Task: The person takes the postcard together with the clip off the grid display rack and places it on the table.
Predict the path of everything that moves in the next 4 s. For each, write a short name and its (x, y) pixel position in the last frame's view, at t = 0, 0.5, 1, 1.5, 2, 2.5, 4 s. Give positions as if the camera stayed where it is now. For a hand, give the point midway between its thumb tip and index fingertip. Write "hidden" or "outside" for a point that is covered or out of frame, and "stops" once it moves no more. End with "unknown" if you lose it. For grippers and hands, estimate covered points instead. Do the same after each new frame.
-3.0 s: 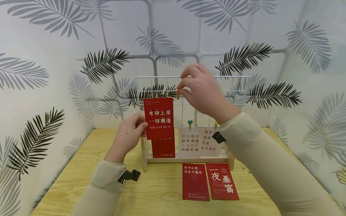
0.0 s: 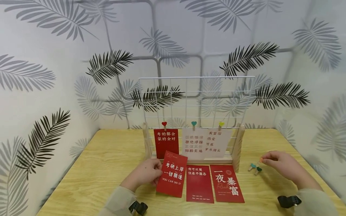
orange wooden clip: (261, 161) (263, 170) (263, 171) (263, 173) (261, 172) (259, 172) (259, 171)
left hand: (163, 168) (164, 171) (164, 174) (162, 175) (162, 175) (162, 175) (172, 154)
right hand: (254, 155) (257, 163) (257, 164) (258, 165) (258, 166) (258, 167) (244, 137)

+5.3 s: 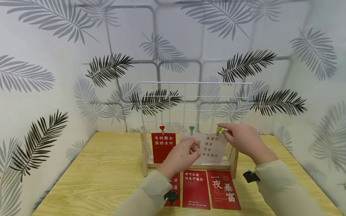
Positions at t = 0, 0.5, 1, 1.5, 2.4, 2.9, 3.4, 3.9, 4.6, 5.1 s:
white postcard with red handwriting: (215, 148) (215, 148) (215, 148) (216, 149) (218, 151) (218, 152) (219, 154) (217, 157) (212, 158) (201, 160)
yellow heart clip: (219, 130) (219, 130) (218, 130) (218, 130) (219, 130) (220, 130) (220, 130) (221, 130) (227, 130) (233, 133)
left hand: (200, 145) (203, 142) (204, 139) (207, 138) (207, 145) (205, 145) (205, 145) (203, 147) (198, 149) (190, 150)
right hand: (217, 128) (216, 127) (214, 126) (215, 126) (217, 126) (217, 126) (218, 126) (220, 127) (226, 126) (231, 130)

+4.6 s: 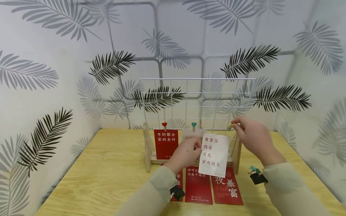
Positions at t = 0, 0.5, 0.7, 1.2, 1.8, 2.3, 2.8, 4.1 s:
white postcard with red handwriting: (214, 155) (204, 156) (200, 158) (188, 162) (167, 164) (152, 169) (144, 175) (142, 190)
yellow heart clip: (230, 127) (236, 130) (238, 132) (247, 137) (255, 147) (264, 151) (270, 160) (268, 177)
left hand: (200, 145) (192, 147) (188, 149) (177, 152) (158, 155) (145, 160) (138, 165) (135, 178)
right hand: (229, 123) (234, 126) (236, 128) (243, 134) (250, 141) (258, 145) (262, 153) (262, 168)

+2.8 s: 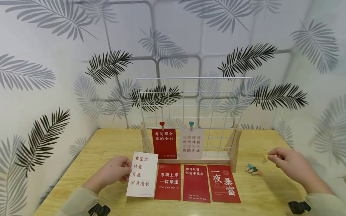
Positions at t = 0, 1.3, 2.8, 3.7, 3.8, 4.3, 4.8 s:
white postcard with red handwriting: (142, 175) (137, 185) (138, 188) stops
yellow heart clip: (266, 158) (264, 174) stops
left hand: (136, 165) (134, 177) (136, 174) (144, 160) (146, 158) (154, 154) (163, 151)
right hand: (259, 152) (259, 167) (255, 162) (241, 153) (239, 153) (229, 150) (218, 146)

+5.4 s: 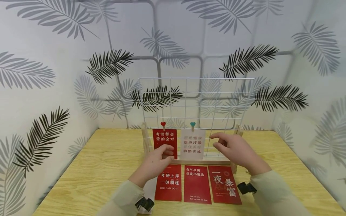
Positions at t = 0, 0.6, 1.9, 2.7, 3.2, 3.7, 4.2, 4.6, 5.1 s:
white postcard with gray and red text: (192, 144) (192, 144) (193, 145) (192, 146) (191, 147) (191, 147) (189, 147) (187, 147) (173, 149)
teal heart clip: (192, 125) (192, 125) (193, 125) (193, 126) (193, 127) (193, 128) (193, 126) (196, 125) (205, 129)
left hand: (175, 150) (182, 146) (184, 142) (183, 142) (182, 142) (182, 142) (180, 143) (177, 143) (164, 145)
right hand: (209, 139) (196, 130) (191, 124) (192, 123) (192, 124) (193, 125) (193, 123) (196, 122) (205, 126)

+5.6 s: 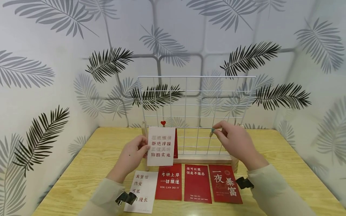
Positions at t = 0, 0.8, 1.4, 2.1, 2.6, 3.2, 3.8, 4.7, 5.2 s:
white postcard with gray and red text: (161, 146) (142, 142) (130, 142) (129, 147) (130, 151) (134, 153) (136, 157) stops
teal heart clip: (212, 131) (229, 139) (239, 153) (245, 170) (246, 181) (247, 184) stops
left hand: (152, 143) (136, 139) (124, 139) (123, 142) (125, 146) (130, 148) (131, 147) (135, 143) (141, 139)
right hand: (211, 129) (226, 137) (235, 148) (240, 165) (241, 173) (242, 176) (241, 175) (233, 165) (226, 159)

